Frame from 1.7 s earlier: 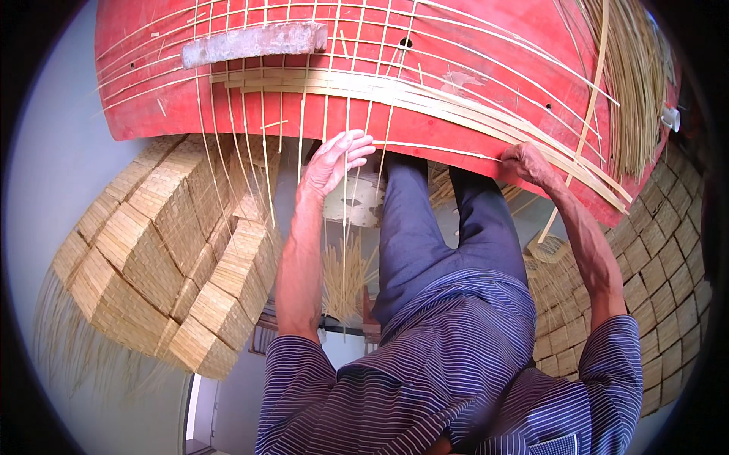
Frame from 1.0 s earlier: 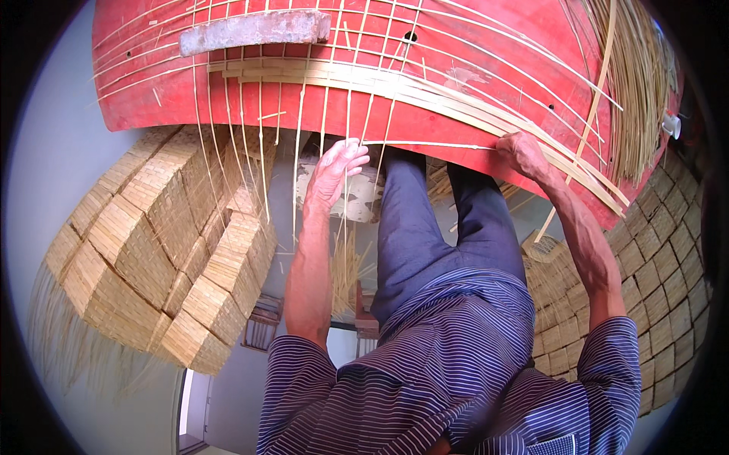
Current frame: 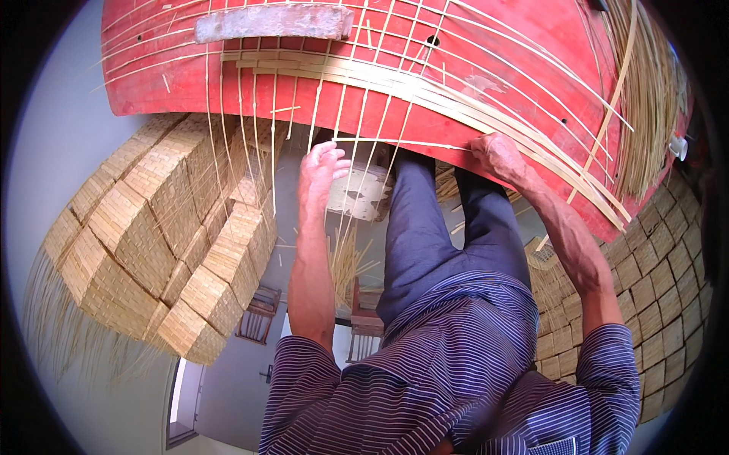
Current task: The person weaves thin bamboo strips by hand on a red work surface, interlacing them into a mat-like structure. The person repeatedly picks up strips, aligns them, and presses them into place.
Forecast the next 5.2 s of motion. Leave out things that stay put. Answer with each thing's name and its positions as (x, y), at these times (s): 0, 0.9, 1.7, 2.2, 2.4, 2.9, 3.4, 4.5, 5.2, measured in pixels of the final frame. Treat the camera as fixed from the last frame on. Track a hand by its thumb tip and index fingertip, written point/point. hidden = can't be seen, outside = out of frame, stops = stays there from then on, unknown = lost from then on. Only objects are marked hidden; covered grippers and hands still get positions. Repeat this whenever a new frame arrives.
thin bamboo strip: (410, 142) (376, 131) (374, 136) (365, 137) (361, 137) (339, 103) (323, 94) (318, 82) (320, 79)
left hand: (335, 149)/(335, 143) (297, 129)/(300, 123) (256, 121)/(286, 132) (276, 139)/(292, 141) (282, 149)/(287, 145) (262, 96)/(264, 93) (260, 86)/(259, 82) (270, 86)/(272, 77) (264, 78)/(266, 68)
right hand: (476, 151)/(482, 154) (447, 146)/(452, 146) (447, 142)/(453, 142) (438, 138)/(442, 138) (433, 134)/(438, 135) (422, 123)/(431, 124) (375, 99)/(383, 92) (386, 97)/(382, 91) (385, 93)/(384, 88)

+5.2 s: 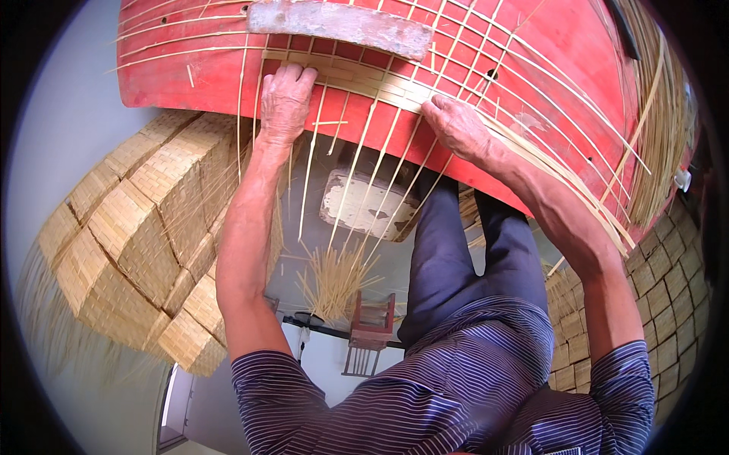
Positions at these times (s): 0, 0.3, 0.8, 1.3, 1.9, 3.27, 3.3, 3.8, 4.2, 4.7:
wide flat bamboo strip: (656, 82) (656, 82) (656, 82) (656, 82) (665, 158) hidden hidden (673, 361) (632, 283) (601, 275)
left hand: (307, 85)/(312, 74) (345, 99)/(338, 86) (450, 126)/(442, 122) (451, 163)/(442, 152) (493, 217)/(484, 204) (552, 230)/(543, 220) (558, 235)/(549, 224) (645, 273)/(649, 246) (573, 212)/(566, 211) (516, 208)/(514, 209)
right hand: (435, 119)/(433, 113) (499, 140)/(504, 130) (522, 169)/(525, 164) (605, 205)/(607, 211) (606, 162)/(605, 161) unknown

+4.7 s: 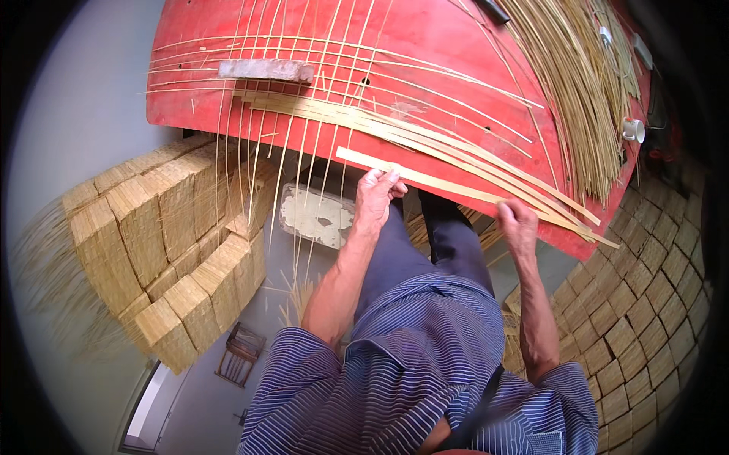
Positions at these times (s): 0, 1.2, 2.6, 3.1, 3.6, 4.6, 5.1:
wide flat bamboo strip: (476, 193) (414, 169) (380, 161) (366, 149) (346, 137) (347, 120) (373, 127)
left hand: (394, 170)/(396, 174) (313, 164)/(306, 162) (263, 149)/(266, 152) (263, 135)/(263, 137) (264, 132)/(264, 133) (296, 129)/(306, 109) (309, 125)/(310, 109)
right hand: (498, 201)/(497, 200) (364, 172)/(369, 175) (362, 168)/(372, 170) (364, 159)/(369, 158) (332, 144)/(332, 136) (331, 130)/(332, 126) (385, 144)/(388, 136)

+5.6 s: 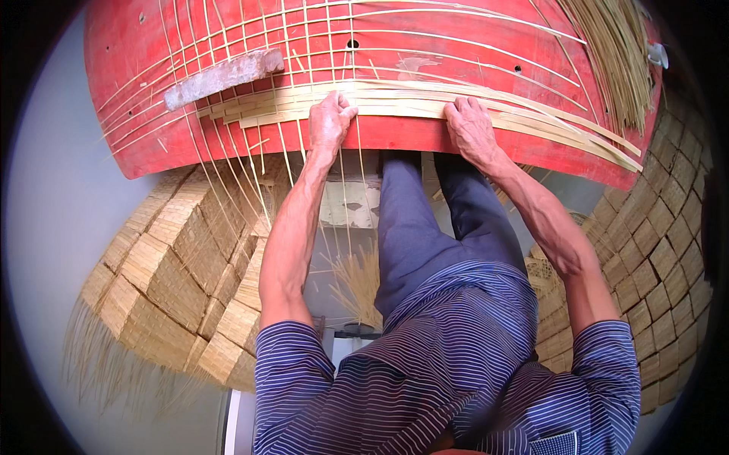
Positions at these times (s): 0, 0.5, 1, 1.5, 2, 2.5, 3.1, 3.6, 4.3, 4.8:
wide flat bamboo strip: (439, 113) (434, 117) (430, 129) (420, 137) (413, 138) (426, 123) (423, 116) (441, 118) stops
left hand: (354, 110)/(344, 110) (355, 112)/(345, 109) (360, 109)/(350, 105) (360, 108)/(350, 107) (353, 110)/(348, 109) (354, 116)/(344, 110) (352, 117)/(339, 111) (430, 122)/(421, 117) (434, 115)/(425, 112) (434, 115)/(426, 108)
right hand: (453, 120)/(452, 113) (447, 124)/(453, 121) (382, 117)/(390, 128) (368, 122)/(366, 129) (363, 124)/(367, 129) (440, 125)/(452, 136) (469, 126)/(480, 131) (460, 123)/(466, 126) (461, 120)/(463, 122) (453, 121)/(452, 133)

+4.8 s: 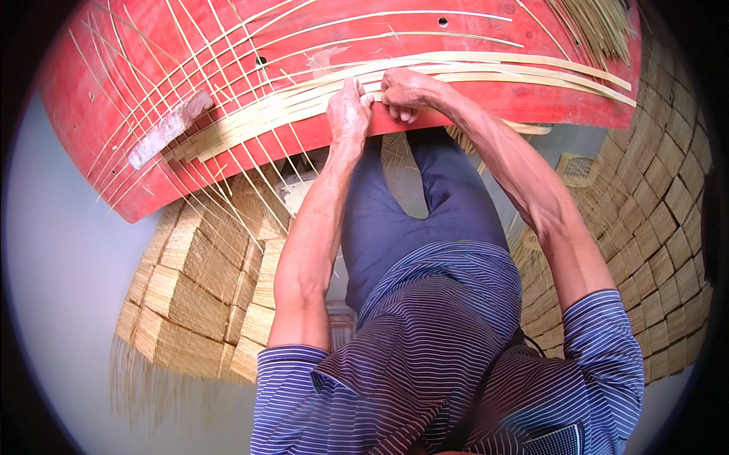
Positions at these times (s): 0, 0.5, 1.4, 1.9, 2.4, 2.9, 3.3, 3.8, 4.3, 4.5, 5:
wide flat bamboo strip: (382, 98) (395, 111) (503, 100) (511, 86) (510, 86) (508, 88) (508, 86) (509, 86) (509, 88) (507, 89) (530, 91)
left hand: (370, 97)/(359, 93) (359, 87)/(363, 98) (355, 100)/(344, 102) stops
right hand: (390, 98)/(393, 110) (360, 108)/(366, 111) (575, 135)/(573, 140) (554, 97)/(555, 98) (551, 94)/(556, 97) (551, 94)/(552, 97) (548, 93)/(554, 98) (549, 94)/(555, 99) (549, 95)/(549, 98) (547, 94)/(547, 96) (583, 104)/(585, 105)

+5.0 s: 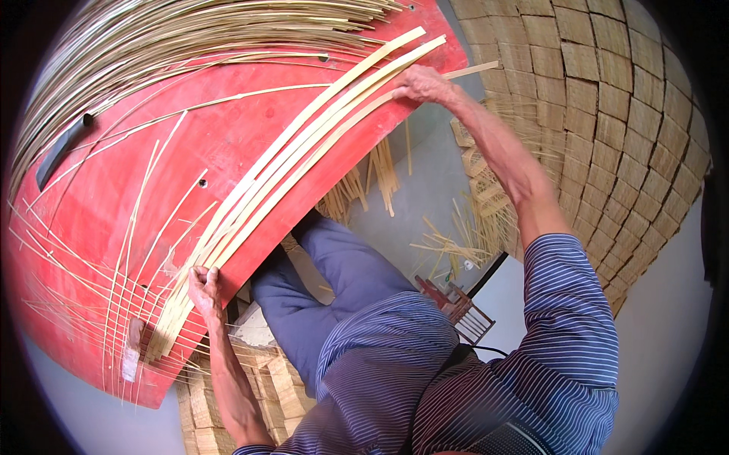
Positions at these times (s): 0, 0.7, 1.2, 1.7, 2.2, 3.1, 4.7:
wide flat bamboo strip: (279, 193) (277, 192) (274, 194) (244, 232) (190, 331) (190, 331) hidden
left hand: (213, 267)/(208, 276) (210, 268)/(207, 278) (210, 270)/(207, 280) (221, 259)/(213, 263) (261, 295)/(260, 296) (210, 378)/(189, 356) (215, 367)/(207, 352)
right hand: (393, 97)/(401, 92) (401, 80)/(408, 78) (397, 79)/(403, 78) (417, 68)/(421, 63) (280, 271)/(255, 266) (193, 301)/(173, 301) (170, 311)/(170, 309)

